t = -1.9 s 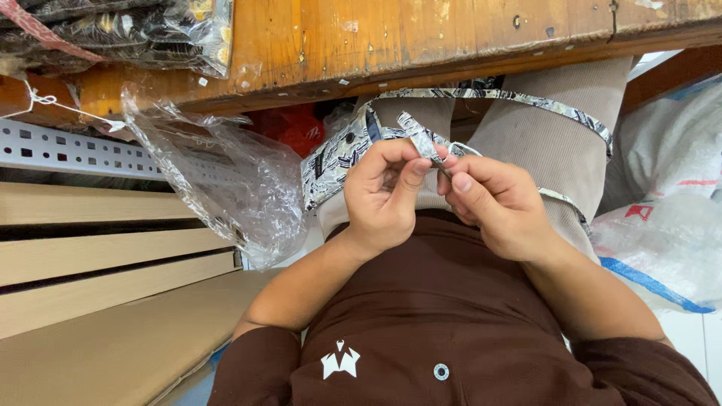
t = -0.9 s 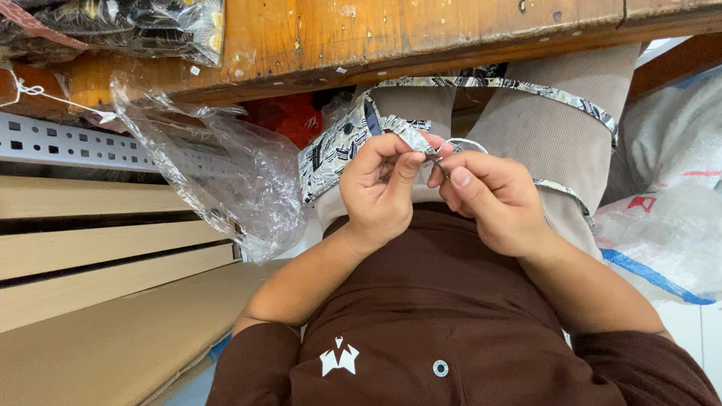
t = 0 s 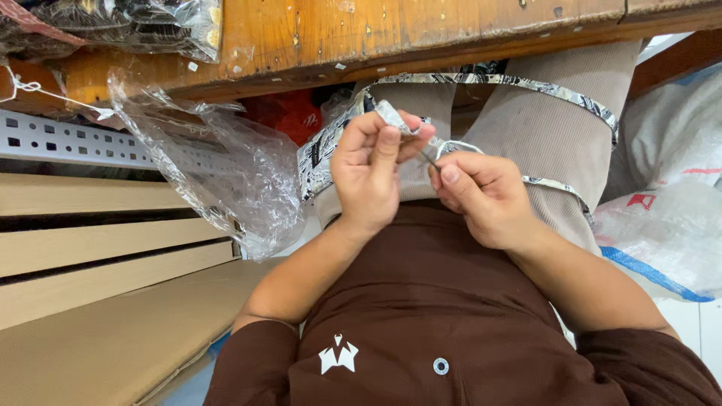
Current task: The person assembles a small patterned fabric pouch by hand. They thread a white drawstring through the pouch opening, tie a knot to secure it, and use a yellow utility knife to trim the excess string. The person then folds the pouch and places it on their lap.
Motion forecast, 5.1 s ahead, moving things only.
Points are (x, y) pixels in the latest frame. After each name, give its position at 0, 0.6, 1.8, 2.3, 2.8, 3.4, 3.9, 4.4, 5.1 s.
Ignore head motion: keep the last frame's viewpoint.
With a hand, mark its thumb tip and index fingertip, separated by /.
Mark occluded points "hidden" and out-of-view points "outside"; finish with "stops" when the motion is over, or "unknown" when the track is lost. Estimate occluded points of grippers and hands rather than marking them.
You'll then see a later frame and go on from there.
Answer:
black-and-white patterned fabric pouch with strap: (327, 149) (327, 149) (327, 149) (327, 149) (327, 149) (334, 131) (381, 176) (362, 181) (371, 184)
left hand: (388, 133)/(398, 126) (411, 153)/(412, 148) (402, 123)/(407, 127) (410, 145)/(412, 127) (425, 139)/(429, 138) (364, 148)/(356, 131) (397, 168)/(401, 145) (403, 178)/(409, 154) (417, 186)/(410, 173)
right hand: (447, 171)/(436, 188) (460, 169)/(438, 167) (504, 21)/(490, 18) (438, 122)/(443, 116) (434, 126)/(443, 126) (454, 128)/(457, 130) (424, 171)/(425, 158) (427, 172)/(418, 159) (421, 168)/(424, 139)

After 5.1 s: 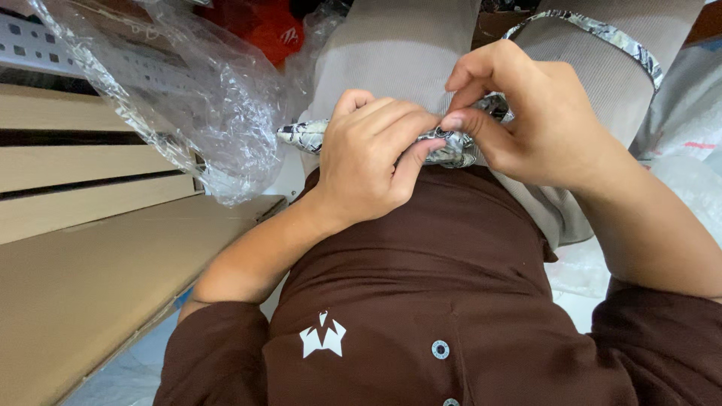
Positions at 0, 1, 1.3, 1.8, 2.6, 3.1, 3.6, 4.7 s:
black-and-white patterned fabric pouch with strap: (395, 138) (395, 135) (398, 137) (379, 119) (418, 131) (407, 127) (398, 129) (413, 113)
left hand: (440, 142)/(434, 126) (449, 151)/(438, 139) (449, 149)/(443, 129) (384, 106)/(384, 66) (404, 142)/(401, 97) (388, 141)/(368, 122) (398, 132)/(424, 56) (410, 141)/(402, 35)
right hand: (447, 119)/(462, 82) (462, 137)/(457, 73) (483, 137)/(490, 95) (567, 118)/(563, 88) (456, 121)/(462, 117) (419, 140)/(410, 106) (444, 157)/(427, 115) (435, 155)/(431, 119)

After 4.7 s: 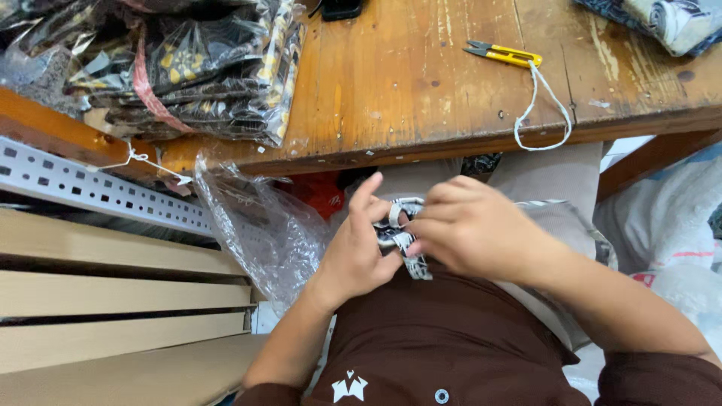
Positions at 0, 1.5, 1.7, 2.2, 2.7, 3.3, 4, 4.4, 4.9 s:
black-and-white patterned fabric pouch with strap: (400, 228) (409, 236) (407, 242) (414, 244) (403, 250) (413, 255) (407, 240) (405, 257) (402, 236)
left hand: (405, 247)/(388, 191) (420, 254)/(419, 226) (411, 263)/(432, 239) (411, 257)/(434, 246) (409, 264)/(412, 216) (420, 274)/(418, 248) (401, 260)/(399, 243) (403, 265)/(395, 250) (407, 263)/(391, 243)
right hand: (420, 254)/(412, 231) (422, 246)/(411, 228) (428, 267)/(417, 247) (408, 222)/(390, 187) (425, 296)/(415, 248) (415, 205)/(396, 201) (414, 282)/(398, 213) (426, 296)/(393, 245) (410, 277)/(401, 247)

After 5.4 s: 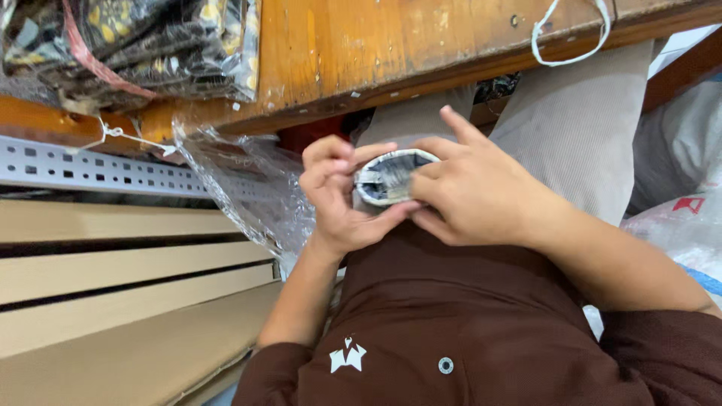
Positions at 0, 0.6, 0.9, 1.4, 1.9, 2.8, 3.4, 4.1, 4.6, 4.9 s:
black-and-white patterned fabric pouch with strap: (395, 180) (421, 180) (415, 165) (386, 171) (388, 174) (416, 145) (375, 135) (392, 80) (361, 70) (363, 74)
left hand: (417, 207)/(348, 156) (442, 206)/(408, 135) (430, 199)/(402, 127) (385, 193)/(368, 180) (378, 164)/(364, 142) (410, 137)/(402, 104) (404, 200)/(415, 193) (406, 137)/(354, 103) (409, 140)/(395, 119) (415, 136)/(391, 119)
right hand: (416, 216)/(417, 193) (463, 215)/(458, 193) (454, 201)/(427, 172) (426, 191)/(410, 147) (415, 178)/(420, 149) (439, 123)/(434, 63) (466, 180)/(473, 158) (437, 129)/(452, 111) (423, 133)/(429, 112) (441, 130)/(440, 119)

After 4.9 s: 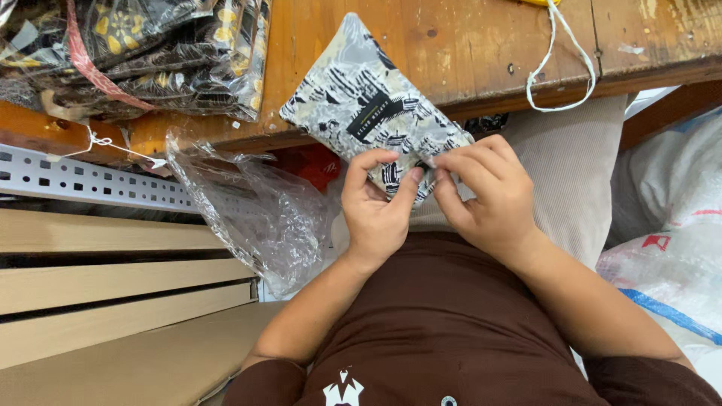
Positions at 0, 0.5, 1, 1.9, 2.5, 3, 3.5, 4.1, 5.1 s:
black-and-white patterned fabric pouch with strap: (372, 113) (378, 125) (363, 145) (392, 155) (386, 167) (388, 168) (431, 202) (436, 209) (442, 209)
left hand: (418, 173)/(396, 155) (419, 173)/(392, 156) (419, 174)/(385, 162) (424, 184)/(407, 168) (417, 191)/(405, 169) (435, 209)/(404, 170) (406, 229)/(385, 152) (422, 249)/(403, 186) (441, 234)/(409, 220)
right hand: (443, 170)/(444, 160) (456, 165)/(464, 153) (453, 175)/(466, 172) (442, 182)/(447, 170) (438, 189)/(439, 173) (451, 187)/(453, 177) (452, 234)/(433, 219) (426, 228)/(433, 209) (461, 209)/(454, 204)

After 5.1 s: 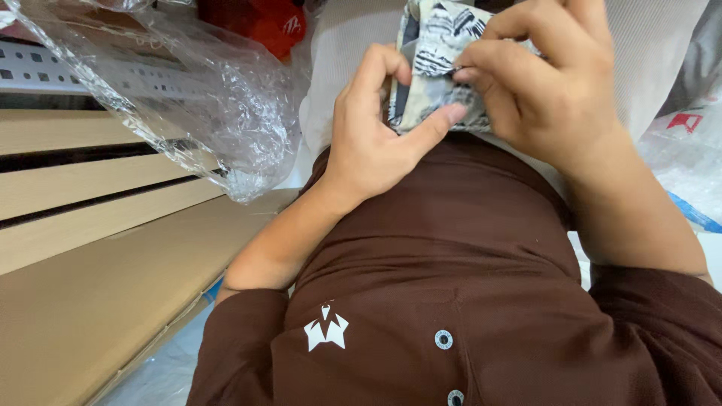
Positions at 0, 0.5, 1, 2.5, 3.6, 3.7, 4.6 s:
black-and-white patterned fabric pouch with strap: (457, 70) (465, 59) (471, 69) (473, 67) (474, 69) (473, 68) (465, 67)
left hand: (450, 110)/(406, 89) (453, 73)/(455, 62) (442, 74)/(447, 64) (447, 92)/(445, 78) (447, 96)/(441, 77) (449, 99)/(442, 76) (420, 78)/(434, 90)
right hand: (485, 69)/(477, 61) (480, 58)/(475, 59) (497, 59)/(490, 63) (486, 78)/(482, 85) (481, 77)/(470, 75) (483, 74)/(473, 79) (454, 94)/(456, 84)

